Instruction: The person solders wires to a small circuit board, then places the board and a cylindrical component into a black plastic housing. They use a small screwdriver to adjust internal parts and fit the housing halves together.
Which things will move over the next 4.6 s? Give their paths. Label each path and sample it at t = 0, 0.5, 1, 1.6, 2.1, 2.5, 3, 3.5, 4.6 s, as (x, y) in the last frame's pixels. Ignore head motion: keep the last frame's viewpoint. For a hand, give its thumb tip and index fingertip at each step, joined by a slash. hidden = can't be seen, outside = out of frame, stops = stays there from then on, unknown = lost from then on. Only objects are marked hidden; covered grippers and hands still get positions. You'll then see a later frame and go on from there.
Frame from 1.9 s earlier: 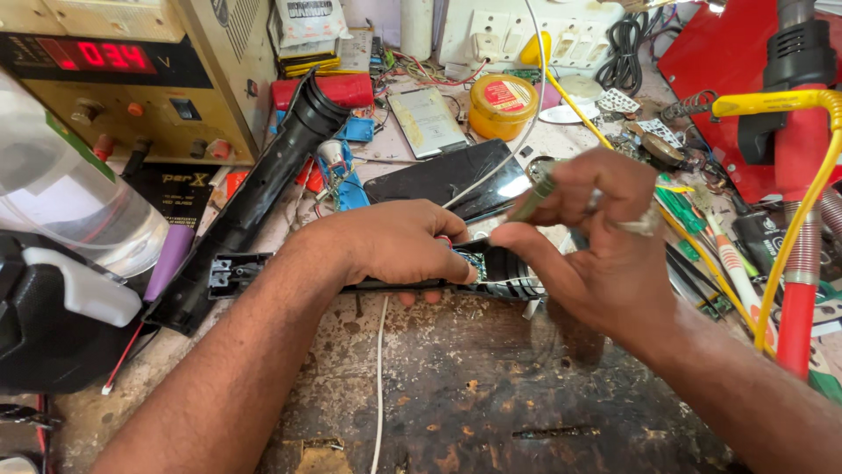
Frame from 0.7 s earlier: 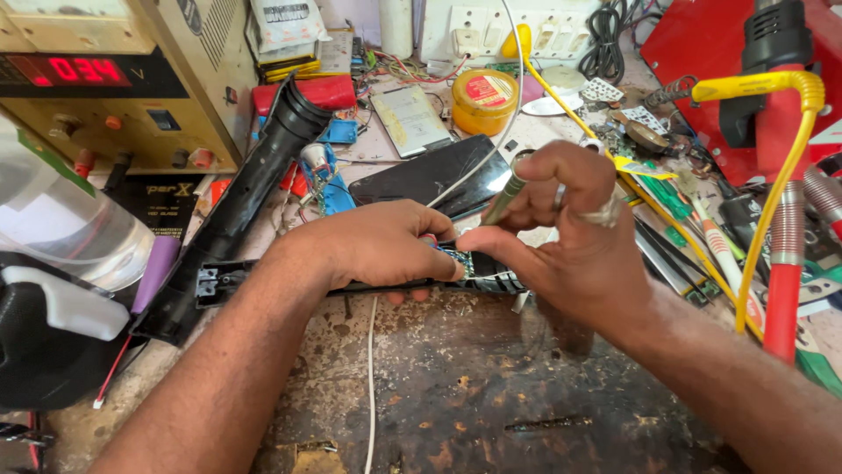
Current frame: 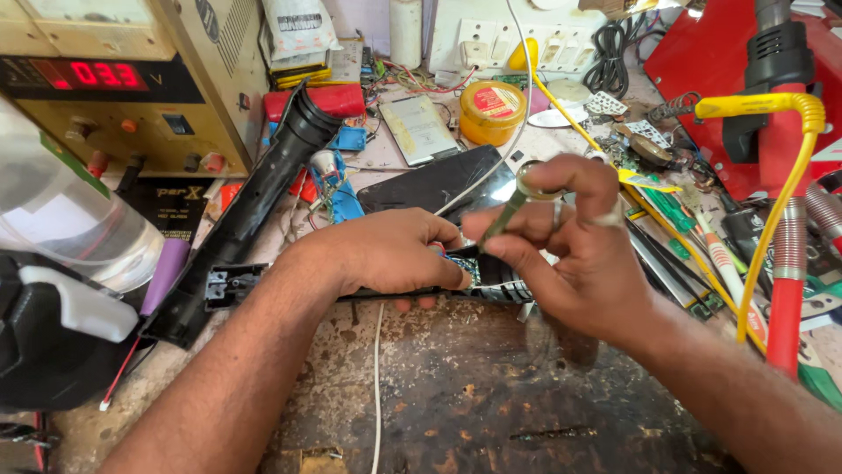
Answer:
small green screwdriver: (507, 215) (516, 209) (598, 163) (508, 235) (507, 235) (495, 254) (487, 255) (491, 248) (511, 219)
black flashlight housing half with circuit board and wires: (375, 286) (376, 287) (377, 283) (367, 290) (369, 288) (370, 286) (370, 286) (371, 285) (447, 271)
silver reflector cone: hidden hidden (574, 277) hidden hidden hidden hidden hidden (569, 384)
left hand: (468, 282)/(463, 280) (468, 285)/(463, 281) (471, 263)/(450, 274) (467, 252)/(455, 276) (467, 254)/(457, 276) (466, 258)/(459, 281) (466, 255)/(457, 279) (470, 256)/(461, 280) (490, 308)/(485, 280)
right hand: (496, 248)/(536, 180) (495, 249)/(542, 180) (555, 200)/(646, 117) (494, 262)/(551, 208) (489, 265)/(551, 210) (475, 278)/(524, 238) (464, 284)/(513, 245) (477, 273)/(526, 234) (535, 272)/(516, 218)

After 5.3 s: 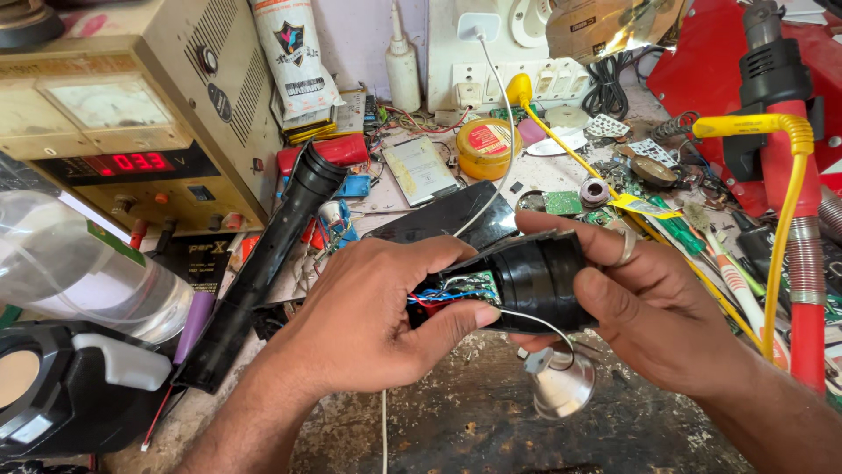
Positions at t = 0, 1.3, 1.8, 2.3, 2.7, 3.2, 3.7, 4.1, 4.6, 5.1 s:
small green screwdriver: hidden (518, 424) (549, 283) (552, 308) stops
black flashlight housing half with circuit board and wires: (428, 300) (391, 301) (393, 317) (401, 320) (446, 359) (468, 376) (465, 365) (450, 343) (490, 380) (488, 380)
silver reflector cone: (562, 382) (542, 346) (560, 366) (565, 296) (547, 204) (503, 233) (459, 213) (442, 188) (500, 217) (496, 234)
left hand: (479, 318)/(471, 285) (450, 323)/(443, 256) (442, 241)/(454, 300) (450, 265)/(461, 281) (492, 271)/(508, 272) (466, 229)/(521, 272) (465, 227)/(485, 229) (434, 202)/(463, 206) (511, 256)/(507, 219) (520, 272)/(495, 200)
right hand: (588, 279)/(525, 229) (557, 400)/(546, 387) (555, 322)/(572, 264) (542, 333)/(551, 249) (550, 242)/(536, 172) (526, 233)/(498, 221) (474, 224)/(457, 191) (488, 268)/(481, 212) (522, 210)/(495, 180) (515, 219)/(498, 199)

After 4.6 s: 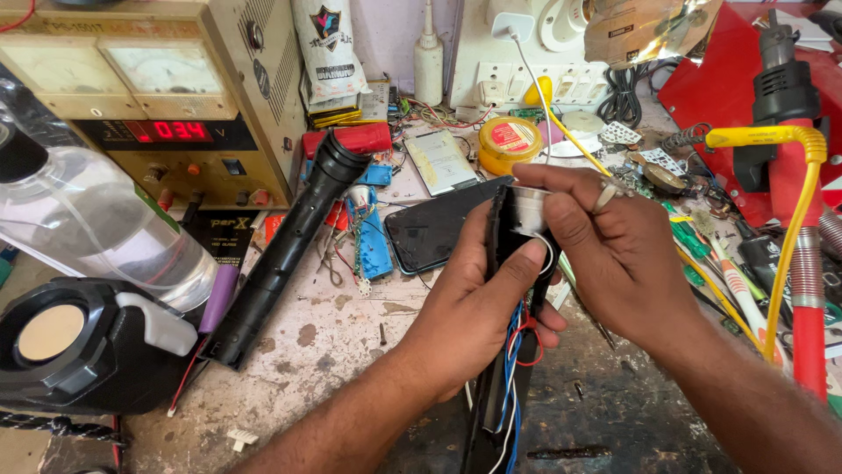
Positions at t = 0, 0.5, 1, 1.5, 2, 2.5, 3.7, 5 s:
black flashlight housing half with circuit board and wires: (507, 365) (505, 364) (513, 376) (502, 364) (490, 360) (455, 316) (471, 235) (483, 244)
silver reflector cone: (528, 209) (525, 225) (539, 238) (521, 186) (507, 215) (420, 165) (362, 117) (392, 146)
left hand: (536, 247)/(529, 213) (543, 262)/(519, 195) (543, 282)/(543, 201) (502, 227)/(528, 230) (520, 243)/(524, 235) (406, 167)/(444, 189) (425, 173)/(428, 165) (483, 220)/(450, 186)
right hand: (551, 203)/(524, 174) (543, 211)/(527, 191) (562, 240)/(566, 212) (533, 202)/(518, 185) (534, 212)/(503, 193) (502, 294)/(478, 245) (509, 274)/(505, 228) (488, 274)/(497, 236)

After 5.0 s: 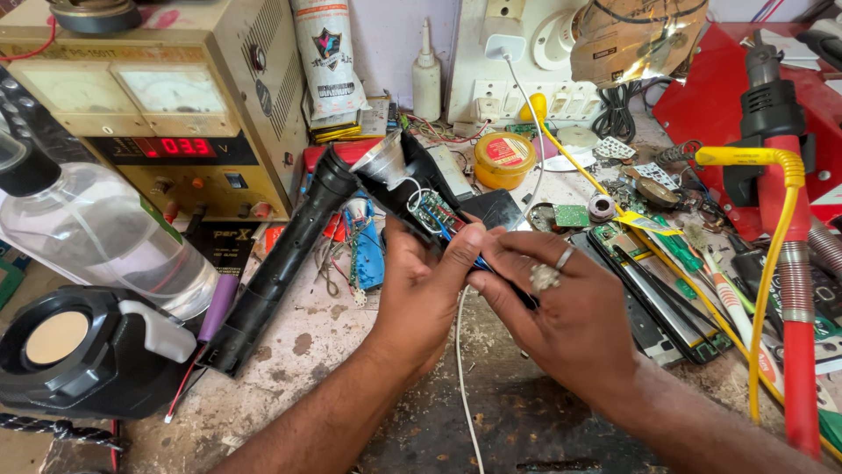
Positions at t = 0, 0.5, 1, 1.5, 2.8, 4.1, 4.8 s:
black flashlight housing half with circuit board and wires: (474, 257) (482, 262) (448, 266) (460, 270) (499, 304) (500, 273) (482, 263)
empty black flashlight housing half: (283, 259) (283, 259) (283, 259) (283, 259) (402, 147) (543, 243) (510, 245)
silver reflector cone: (384, 162) (388, 168) (365, 177) (367, 178) hidden (374, 137) (362, 123)
left hand: (473, 233)/(442, 200) (465, 231)/(454, 212) (450, 231)/(435, 220) (440, 222)/(423, 208) (444, 222)/(463, 227) (465, 219)/(469, 206) (470, 220)/(455, 189)
right hand: (478, 287)/(486, 250) (489, 269)/(493, 249) (461, 293)/(466, 251) (525, 244)/(525, 202) (400, 215)/(410, 139) (642, 340)/(644, 292) (571, 349)/(565, 303)

